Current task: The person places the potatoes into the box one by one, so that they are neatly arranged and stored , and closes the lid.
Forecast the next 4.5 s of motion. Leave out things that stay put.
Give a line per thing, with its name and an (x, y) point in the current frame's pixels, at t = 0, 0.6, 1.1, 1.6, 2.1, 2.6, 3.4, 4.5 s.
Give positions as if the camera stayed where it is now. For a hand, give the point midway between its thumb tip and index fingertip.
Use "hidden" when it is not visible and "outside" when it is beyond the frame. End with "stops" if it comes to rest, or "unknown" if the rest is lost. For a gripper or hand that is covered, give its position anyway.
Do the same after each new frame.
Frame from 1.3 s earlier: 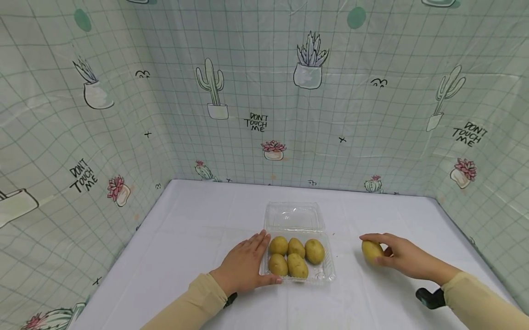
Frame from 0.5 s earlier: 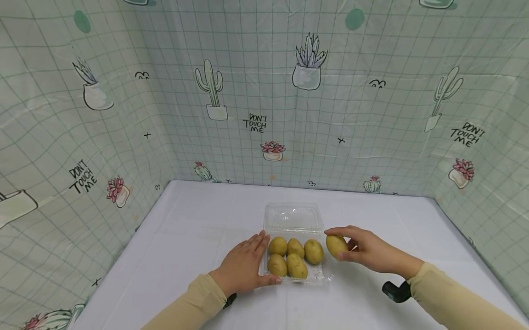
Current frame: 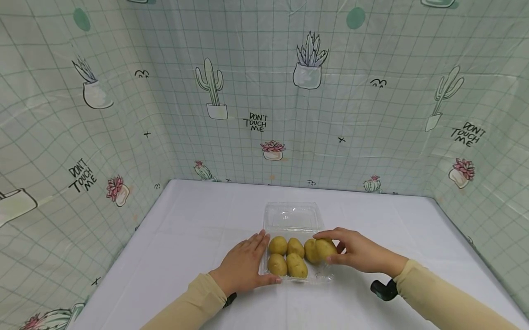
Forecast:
yellow potato: (326, 250) (323, 252) (314, 256) (313, 261) (313, 262) stops
right hand: (321, 247) (318, 250) (309, 255) (308, 260) stops

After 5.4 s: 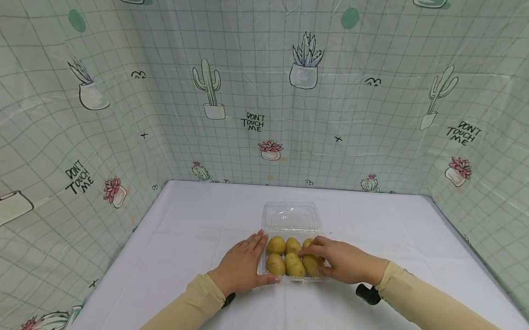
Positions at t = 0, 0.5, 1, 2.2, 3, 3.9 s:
right hand: (308, 261) (310, 260) (310, 260) (318, 234) (317, 231) (318, 223)

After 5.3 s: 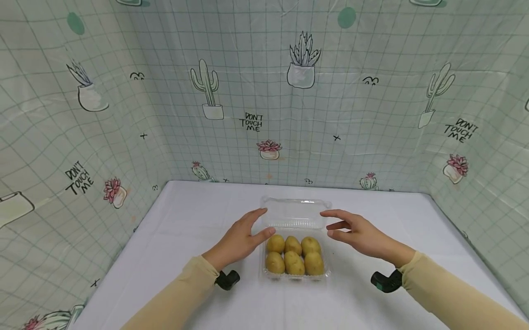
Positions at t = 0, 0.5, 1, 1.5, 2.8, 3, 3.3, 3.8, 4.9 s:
clear plastic box's hinged lid: (295, 211) (294, 215) (295, 219) (297, 222) (295, 239) (295, 243) (295, 248) stops
left hand: (273, 218) (272, 219) (270, 227) (270, 233) (267, 246) (267, 252) (266, 258) (268, 253) (269, 253)
right hand: (325, 223) (327, 228) (333, 237) (334, 237) (333, 254) (333, 259) (332, 262) (330, 265) (328, 259)

